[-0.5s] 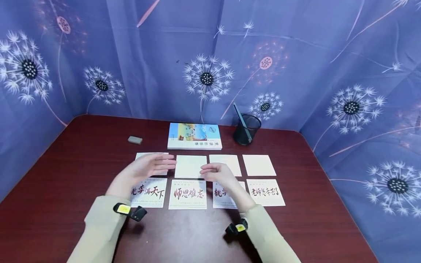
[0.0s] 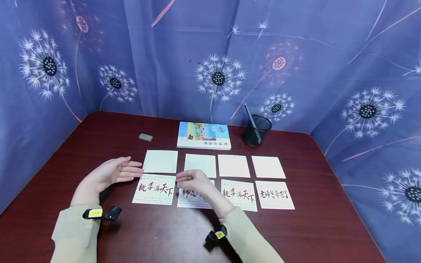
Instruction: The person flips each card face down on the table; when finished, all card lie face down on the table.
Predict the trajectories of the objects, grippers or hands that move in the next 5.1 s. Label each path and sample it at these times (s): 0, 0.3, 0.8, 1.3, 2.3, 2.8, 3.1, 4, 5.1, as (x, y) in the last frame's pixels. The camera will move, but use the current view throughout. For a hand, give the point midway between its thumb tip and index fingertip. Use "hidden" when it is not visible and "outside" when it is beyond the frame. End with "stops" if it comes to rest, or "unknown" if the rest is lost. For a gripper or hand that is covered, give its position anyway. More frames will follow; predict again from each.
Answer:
white calligraphy card (桃李满天下): (155, 189) (155, 189) (155, 189) (155, 189) (154, 187) (153, 187) (153, 187) (152, 185) (153, 180)
left hand: (139, 161) (134, 165) (136, 168) (137, 168) (138, 166) (142, 171) (144, 172) (145, 168) (144, 158)
right hand: (179, 182) (174, 182) (175, 186) (174, 186) (174, 186) (173, 186) (173, 186) (151, 183) (154, 173)

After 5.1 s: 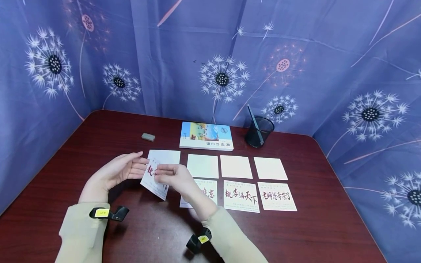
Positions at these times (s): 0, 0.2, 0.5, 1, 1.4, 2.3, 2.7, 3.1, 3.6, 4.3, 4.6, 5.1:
left hand: (148, 158) (150, 157) (151, 157) (156, 160) (155, 161) (155, 169) (155, 170) (155, 170) (171, 166) (180, 168) (180, 171) (182, 174)
right hand: (157, 173) (158, 171) (160, 167) (163, 167) (167, 171) (172, 182) (173, 181) (175, 180) (185, 175) (216, 180) stops

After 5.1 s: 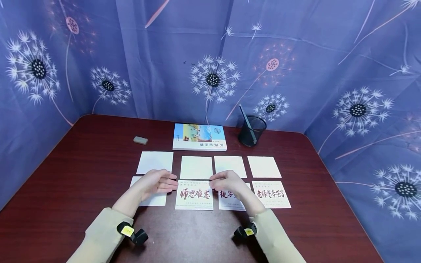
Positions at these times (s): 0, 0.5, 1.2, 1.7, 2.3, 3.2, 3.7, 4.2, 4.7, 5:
white calligraphy card (师恩难忘): (195, 194) (195, 195) (194, 194) (194, 193) (194, 193) (195, 196) (194, 193) (195, 189) (194, 186) (193, 185)
left hand: (176, 176) (175, 176) (174, 176) (176, 176) (180, 179) (185, 183) (184, 181) (185, 176) (184, 168) (186, 166)
right hand: (212, 182) (215, 183) (214, 185) (214, 184) (213, 184) (213, 184) (204, 185) (194, 182) (195, 177) (196, 172)

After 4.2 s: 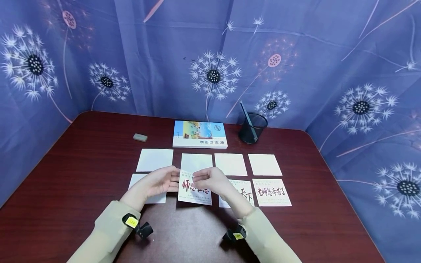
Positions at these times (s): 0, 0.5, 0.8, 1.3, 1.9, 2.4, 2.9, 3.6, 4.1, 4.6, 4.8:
left hand: (185, 174) (184, 167) (186, 164) (188, 165) (187, 166) (187, 173) (188, 176) (188, 178) (193, 173) (210, 170) (215, 167)
right hand: (194, 180) (195, 175) (196, 171) (198, 169) (208, 170) (212, 180) (214, 181) (215, 180) (229, 179) (252, 180) (254, 180)

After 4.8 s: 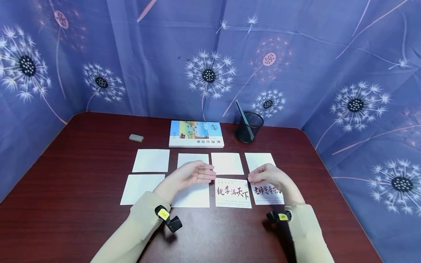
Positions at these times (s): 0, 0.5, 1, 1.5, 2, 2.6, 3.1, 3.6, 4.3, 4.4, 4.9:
white calligraphy card (桃李满天下): (233, 193) (233, 193) (232, 193) (232, 192) (232, 190) (233, 192) (235, 194) (233, 190) (233, 187) stops
left hand: (211, 167) (211, 169) (212, 172) (212, 173) (212, 173) (217, 176) (220, 180) (217, 176) (218, 173) (219, 172) (221, 163)
right hand: (250, 179) (250, 180) (250, 181) (249, 180) (249, 180) (249, 180) (248, 179) (240, 178) (233, 178) (234, 178) (236, 169)

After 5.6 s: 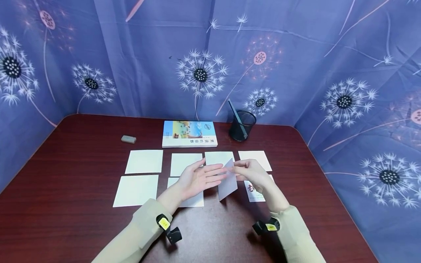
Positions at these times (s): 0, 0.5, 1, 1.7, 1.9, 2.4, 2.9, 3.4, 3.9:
white calligraphy card (桃李满天下): (228, 180) (226, 179) (230, 186) (228, 191) stops
left hand: (217, 162) (217, 163) (215, 169) (216, 176) unknown
right hand: (233, 166) (237, 172) (240, 179) (243, 184) (241, 183) (243, 182) (244, 182) (246, 179) (264, 176)

